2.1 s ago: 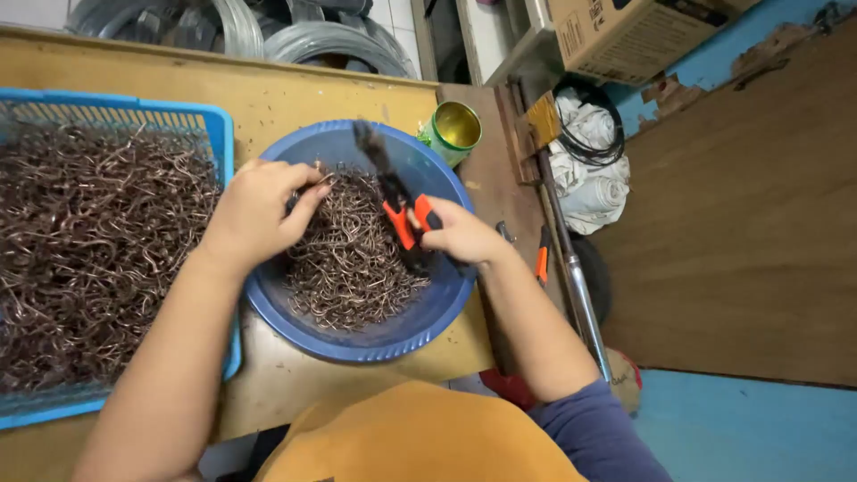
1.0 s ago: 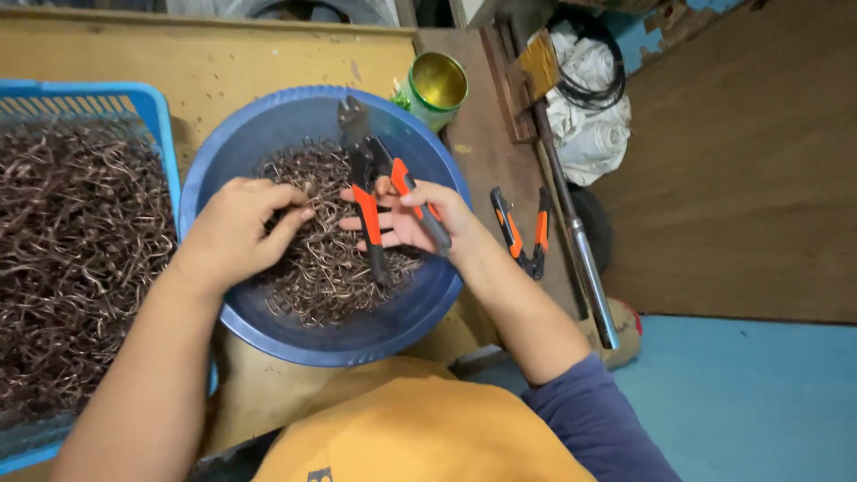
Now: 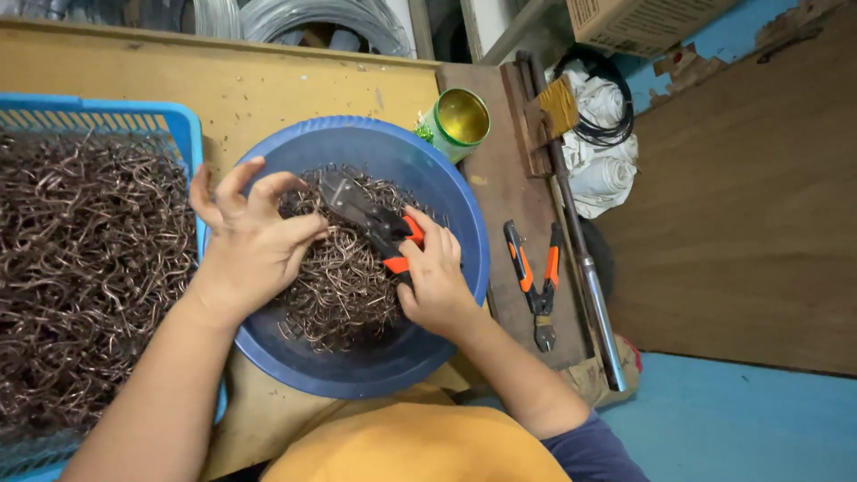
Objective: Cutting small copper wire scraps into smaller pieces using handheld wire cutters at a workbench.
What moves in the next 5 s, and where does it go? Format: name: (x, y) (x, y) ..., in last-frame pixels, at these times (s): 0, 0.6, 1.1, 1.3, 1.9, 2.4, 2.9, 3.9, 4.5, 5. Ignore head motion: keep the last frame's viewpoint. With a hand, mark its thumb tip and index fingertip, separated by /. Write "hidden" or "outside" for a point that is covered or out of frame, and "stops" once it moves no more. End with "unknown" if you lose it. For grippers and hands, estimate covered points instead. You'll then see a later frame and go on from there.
right hand: (407, 285)/(402, 260) (403, 289)/(399, 261) (405, 290)/(399, 259) (408, 288)/(401, 257) (405, 284)/(396, 258) (403, 284)/(404, 225) (402, 271)/(398, 226) (402, 260)/(402, 225) (399, 264)/(416, 241) (400, 267)/(411, 256)

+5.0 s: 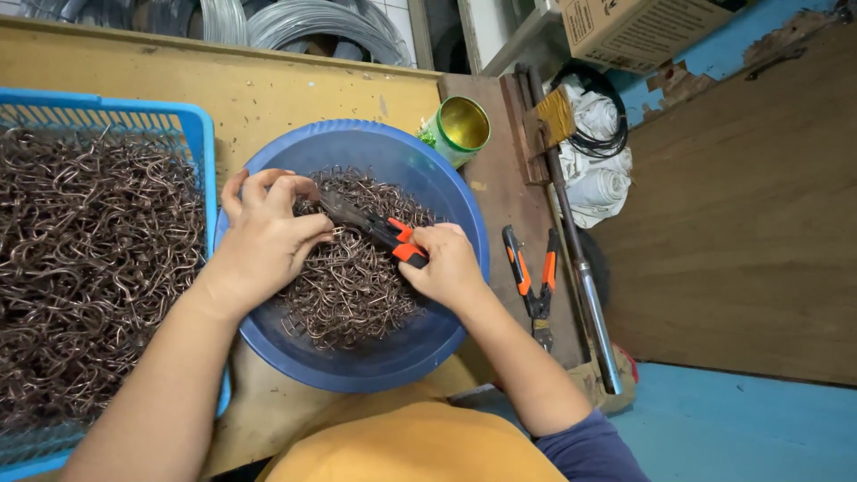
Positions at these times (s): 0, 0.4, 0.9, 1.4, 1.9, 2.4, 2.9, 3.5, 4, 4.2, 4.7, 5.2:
right hand: (403, 267)/(414, 257) (406, 268)/(411, 251) (405, 265)/(416, 254) (405, 267)/(410, 254) (407, 271)/(410, 253) (401, 270)/(410, 256) (401, 267)/(410, 255) (412, 294)/(420, 269) (426, 279)/(429, 271) (421, 276)/(422, 267) (418, 274)/(417, 267) (424, 274)/(417, 255)

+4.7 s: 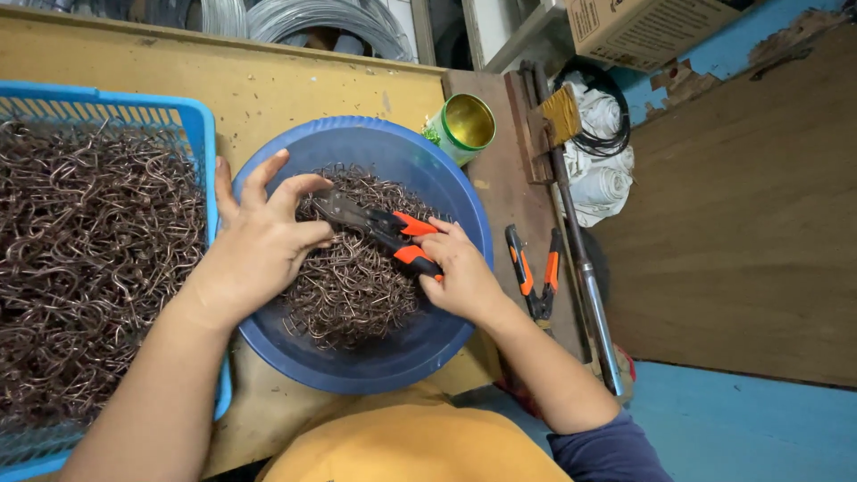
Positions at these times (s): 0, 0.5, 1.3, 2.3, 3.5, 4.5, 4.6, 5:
orange and black wire cutters: (383, 229) (384, 230) (390, 231) (391, 229) (388, 235) (382, 236) (386, 230) (428, 197)
left hand: (335, 246)/(326, 241) (338, 243)/(328, 240) (340, 247)/(330, 244) (339, 241)/(326, 234) (342, 243)/(327, 236) (330, 242)/(327, 233) (326, 241)/(324, 236) (342, 253)/(347, 225)
right hand: (420, 273)/(419, 266) (426, 274)/(420, 255) (419, 274)/(415, 220) (411, 290)/(423, 222) (406, 279)/(421, 244) (416, 276)/(417, 252) (419, 267)/(418, 245) (433, 238)/(442, 247)

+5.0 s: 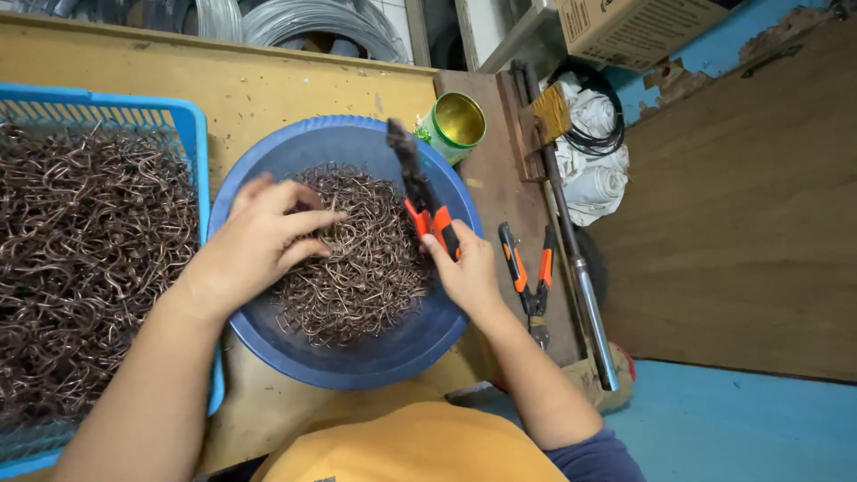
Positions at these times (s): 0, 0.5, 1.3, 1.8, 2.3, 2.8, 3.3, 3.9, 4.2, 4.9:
orange and black wire cutters: (419, 195) (388, 221) (391, 221) (390, 221) (390, 223) (389, 220) (389, 219) (390, 219) (396, 217) (382, 228)
small curved copper wire piece: hidden hidden hidden (163, 200) (167, 168) (271, 178) (308, 187) (318, 191) (319, 202) (303, 208)
left hand: (333, 251)/(337, 223) (173, 168)/(137, 109) (183, 246)/(178, 227) (176, 214)/(156, 223) (144, 193)/(182, 169) (295, 199)/(266, 165) (310, 191)/(318, 176) (307, 202)/(319, 183) (304, 207)/(317, 198) (302, 209)/(305, 211)
right hand: (424, 236)/(434, 245) (411, 256)/(412, 247) (412, 255)/(415, 247) (413, 256)/(418, 247) (413, 257)/(419, 247) (410, 260)/(423, 241) (410, 258)/(423, 241) (410, 259)/(424, 239) (412, 256)/(423, 243) (420, 264)/(417, 260)

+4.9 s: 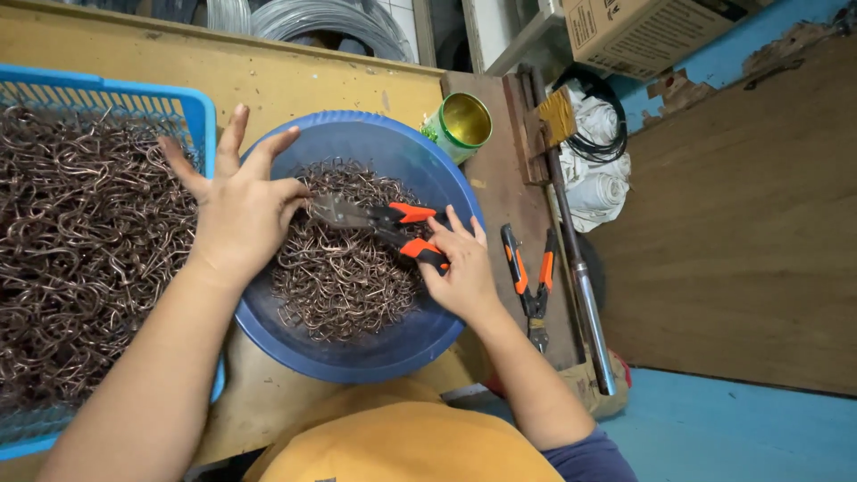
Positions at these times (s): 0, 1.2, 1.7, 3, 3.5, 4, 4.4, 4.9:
orange and black wire cutters: (386, 224) (372, 243) (373, 245) (375, 246) (426, 213) (427, 201) (416, 217) (397, 227)
small curved copper wire piece: (308, 201) (313, 224) (313, 222) (314, 218) (311, 204) (314, 193) stops
left hand: (307, 202)/(310, 203) (323, 220)/(320, 222) (319, 221)/(317, 223) (310, 213)/(315, 212) (302, 208)/(306, 205) (304, 202)/(304, 195) (313, 204)/(307, 202) (310, 199)/(311, 202)
right hand: (422, 261)/(419, 257) (403, 275)/(426, 272) (412, 273)/(417, 267) (415, 281)/(416, 265) (420, 252)/(423, 253) (422, 255)/(434, 258) (430, 275)/(418, 255) (424, 277)/(416, 260)

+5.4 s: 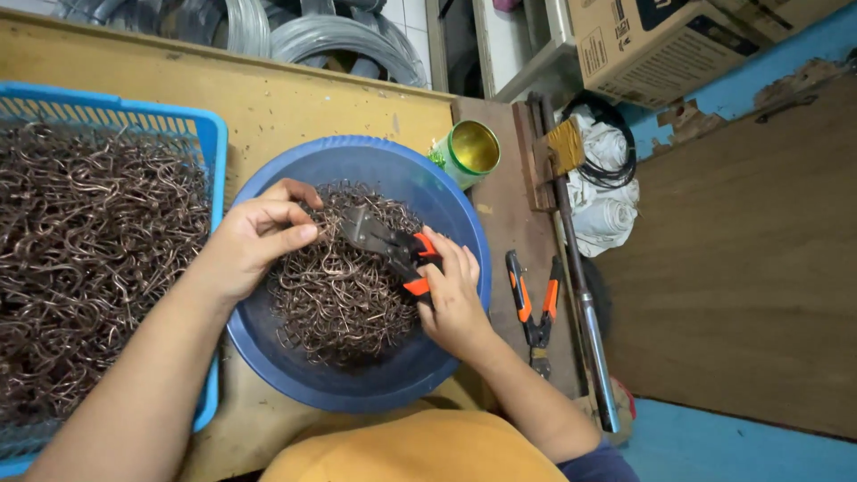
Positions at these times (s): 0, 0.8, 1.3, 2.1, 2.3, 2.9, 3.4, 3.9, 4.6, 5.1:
orange and black wire cutters: (402, 250) (395, 244) (385, 247) (385, 250) (386, 250) (385, 249) (385, 247) (388, 247) (388, 247) (391, 236)
left hand: (314, 232)/(313, 240) (322, 241)/(320, 239) (325, 235)/(324, 226) (334, 230)/(336, 223) (331, 231)/(333, 224) stops
right hand: (423, 299)/(421, 282) (420, 296)/(419, 278) (406, 306)/(404, 282) (406, 308)/(403, 283) (404, 306)/(402, 284) (402, 304)/(402, 281) (401, 304)/(403, 281) (403, 304)/(404, 280) (407, 299)/(422, 221) (406, 273)/(409, 228)

